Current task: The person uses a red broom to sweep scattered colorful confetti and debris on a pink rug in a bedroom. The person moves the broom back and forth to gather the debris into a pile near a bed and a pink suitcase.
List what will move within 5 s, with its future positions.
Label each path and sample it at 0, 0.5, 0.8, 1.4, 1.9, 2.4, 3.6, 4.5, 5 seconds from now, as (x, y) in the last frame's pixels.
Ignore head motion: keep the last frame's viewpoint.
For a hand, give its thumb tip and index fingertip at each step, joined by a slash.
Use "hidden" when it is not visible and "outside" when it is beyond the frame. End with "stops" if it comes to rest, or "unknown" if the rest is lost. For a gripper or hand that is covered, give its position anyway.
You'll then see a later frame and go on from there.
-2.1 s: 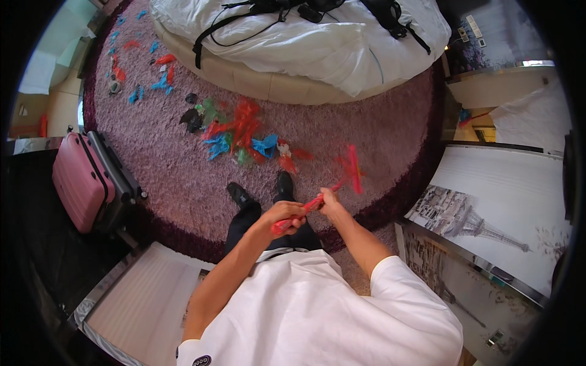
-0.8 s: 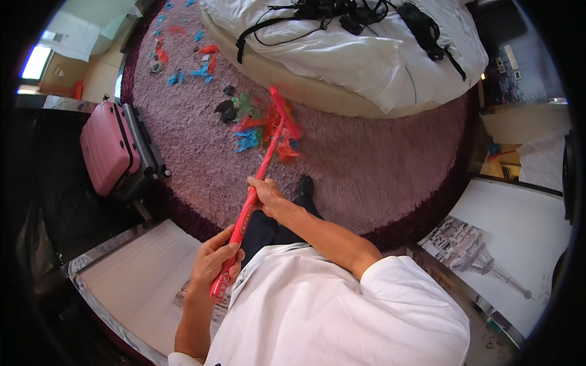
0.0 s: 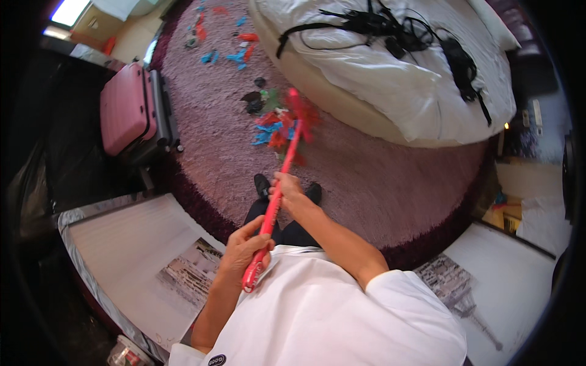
red broom: (286, 168) (267, 163) (211, 122) (256, 136) (224, 93) (210, 81) (180, 52) (167, 39) (186, 92)
pile of colorful plastic scraps: (277, 124) (242, 115) (211, 91) (213, 82) (221, 64) (213, 64) (199, 28) (185, 21) (197, 28)
left hand: (268, 235)/(266, 217) (239, 199)/(248, 189) (182, 178)/(192, 162) (213, 147)/(217, 148) (176, 126)/(187, 121) (168, 100)/(179, 98) (133, 68)/(144, 68) (123, 50)/(133, 49) (157, 70)/(164, 76)
right hand: (278, 173)/(279, 178) (269, 172)/(271, 175) (220, 131)/(221, 137) (264, 145)/(265, 147) (221, 114)/(223, 117) (214, 97)/(215, 100) (178, 66)/(176, 72) (168, 49)/(166, 56) (205, 104)/(203, 106)

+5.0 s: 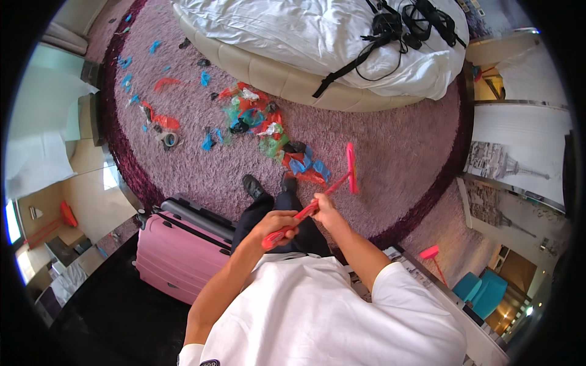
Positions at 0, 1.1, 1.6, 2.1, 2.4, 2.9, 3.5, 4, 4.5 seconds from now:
red broom: (316, 203) (280, 179) (289, 189) (239, 190) (174, 158) (186, 185) (194, 168) (168, 152) (202, 162)
pile of colorful plastic scraps: (270, 131) (261, 123) (246, 122) (246, 122) (221, 113) (205, 108) (193, 104) (172, 100) (143, 107)
left hand: (296, 220)/(302, 216) (274, 241)/(279, 232) (251, 231)/(265, 225) (210, 204)/(221, 199) (147, 225)/(158, 204) (155, 227)/(165, 218) (150, 223)/(163, 211) (147, 214)/(155, 199) (159, 204)/(174, 195)
right hand: (313, 192)/(314, 196) (263, 180)/(266, 187) (276, 188)/(278, 192) (247, 180)/(251, 186) (180, 162)/(182, 169) (187, 187)/(191, 192) (195, 171)/(198, 176) (173, 161)/(176, 168) (203, 164)/(206, 168)

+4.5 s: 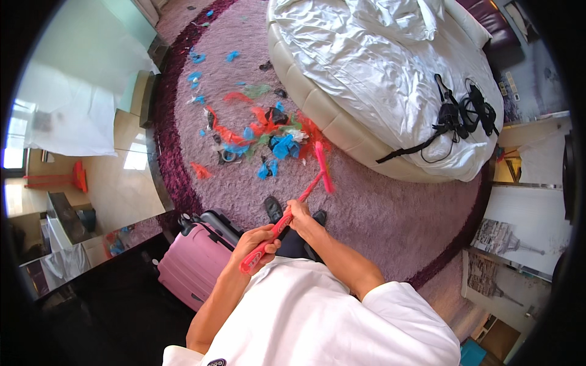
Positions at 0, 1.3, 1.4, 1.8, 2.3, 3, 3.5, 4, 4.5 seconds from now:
red broom: (300, 200) (276, 182) (294, 187) (275, 155) (293, 153) (249, 132) (241, 131) (260, 149) (216, 134)
pile of colorful plastic scraps: (273, 133) (258, 125) (260, 121) (264, 101) (254, 84) (230, 89) (227, 91) (226, 91) (210, 85)
left hand: (270, 232)/(279, 226) (251, 228)/(254, 217) (268, 219)/(273, 212) (261, 191)/(265, 184) (262, 178)/(272, 174) (222, 170)/(230, 163) (232, 170)/(234, 163) (234, 174)/(240, 172) (190, 179)/(195, 173)
right hand: (285, 199)/(288, 203) (267, 184)/(269, 190) (286, 186)/(287, 191) (265, 165)/(269, 169) (280, 166)/(284, 170) (242, 144)/(247, 148) (237, 145)/(241, 150) (255, 162)/(258, 163) (214, 151)/(216, 153)

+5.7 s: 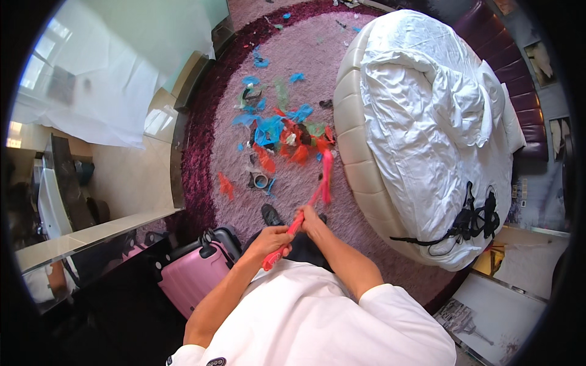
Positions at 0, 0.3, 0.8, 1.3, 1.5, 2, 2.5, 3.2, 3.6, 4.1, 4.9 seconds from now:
red broom: (307, 209) (286, 174) (314, 183) (325, 137) (331, 145) (322, 137) (313, 118) (312, 113) (325, 106) (314, 68) (306, 181)
pile of colorful plastic scraps: (282, 135) (282, 131) (287, 119) (302, 98) (297, 101) (297, 101) (282, 110) (276, 116) stops
left hand: (291, 235)/(294, 231) (272, 229)/(270, 214) (302, 209)/(302, 204) (319, 178)/(312, 171) (329, 170)/(322, 167) (319, 173)/(312, 167) (319, 162)/(310, 152) (315, 154)/(307, 146) (329, 126)/(324, 125) (330, 90)/(319, 91) (306, 176)/(312, 175)
right hand: (296, 206)/(300, 208) (278, 174)/(279, 179) (304, 184)/(306, 186) (309, 148)/(310, 150) (314, 158)/(315, 159) (305, 153)/(307, 154) (302, 125)/(304, 130) (301, 121)/(301, 123) (314, 118)/(314, 120) (301, 85)/(303, 88) (321, 166)/(312, 170)

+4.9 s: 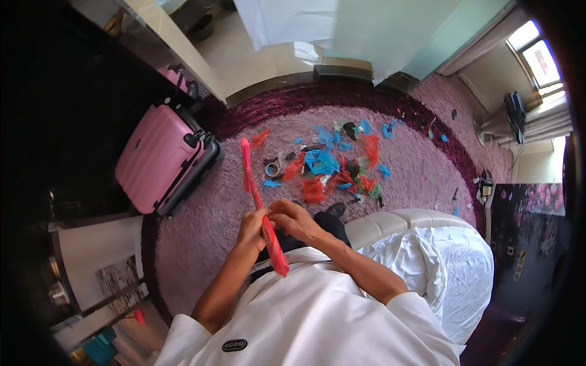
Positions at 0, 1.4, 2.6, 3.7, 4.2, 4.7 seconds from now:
red broom: (260, 208) (308, 184) (397, 196) (417, 174) (397, 150) (328, 125)
pile of colorful plastic scraps: (334, 165) (337, 163) (358, 156) (392, 150) (378, 129) (369, 112)
roll of tape: (272, 169) (293, 156) (336, 150) hidden hidden hidden
left hand: (266, 207)/(269, 212) (320, 182)/(323, 185) (402, 206)/(401, 213) (416, 185)/(413, 192) (403, 167)/(401, 175) (344, 136)/(344, 146)
right hand: (274, 217)/(271, 211) (333, 198)/(334, 199) (393, 248)/(407, 247) (435, 216)/(444, 220) (403, 182)/(413, 186) (362, 144)/(370, 148)

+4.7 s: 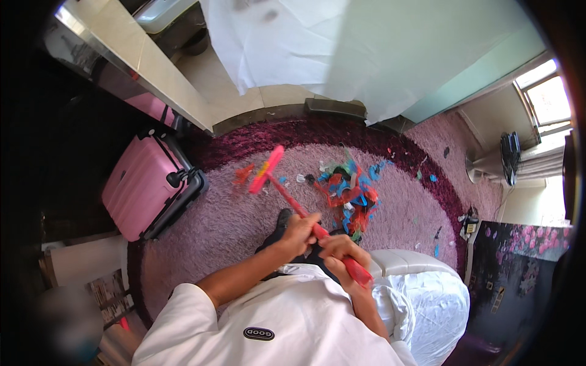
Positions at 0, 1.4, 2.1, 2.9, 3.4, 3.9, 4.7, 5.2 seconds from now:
red broom: (302, 214) (325, 218) (294, 210) (345, 219) (383, 229) (380, 223) (408, 241) (445, 227)
pile of colorful plastic scraps: (350, 190) (353, 196) (366, 197) (366, 197) (372, 194) (365, 194) (365, 194) (396, 185)
left hand: (320, 214)/(318, 225) (335, 220)/(331, 230) (302, 206)/(300, 213) (348, 219)/(344, 227) (380, 228)/(377, 235) (371, 217)/(369, 224) (394, 235)/(392, 238) (435, 225)/(431, 228)
right hand: (327, 259)/(335, 260) (317, 265)/(330, 264) (310, 251)/(317, 248) (356, 267)/(366, 269) (388, 264)/(397, 266) (398, 255)/(402, 256) (426, 272)/(432, 274) (430, 271)/(442, 273)

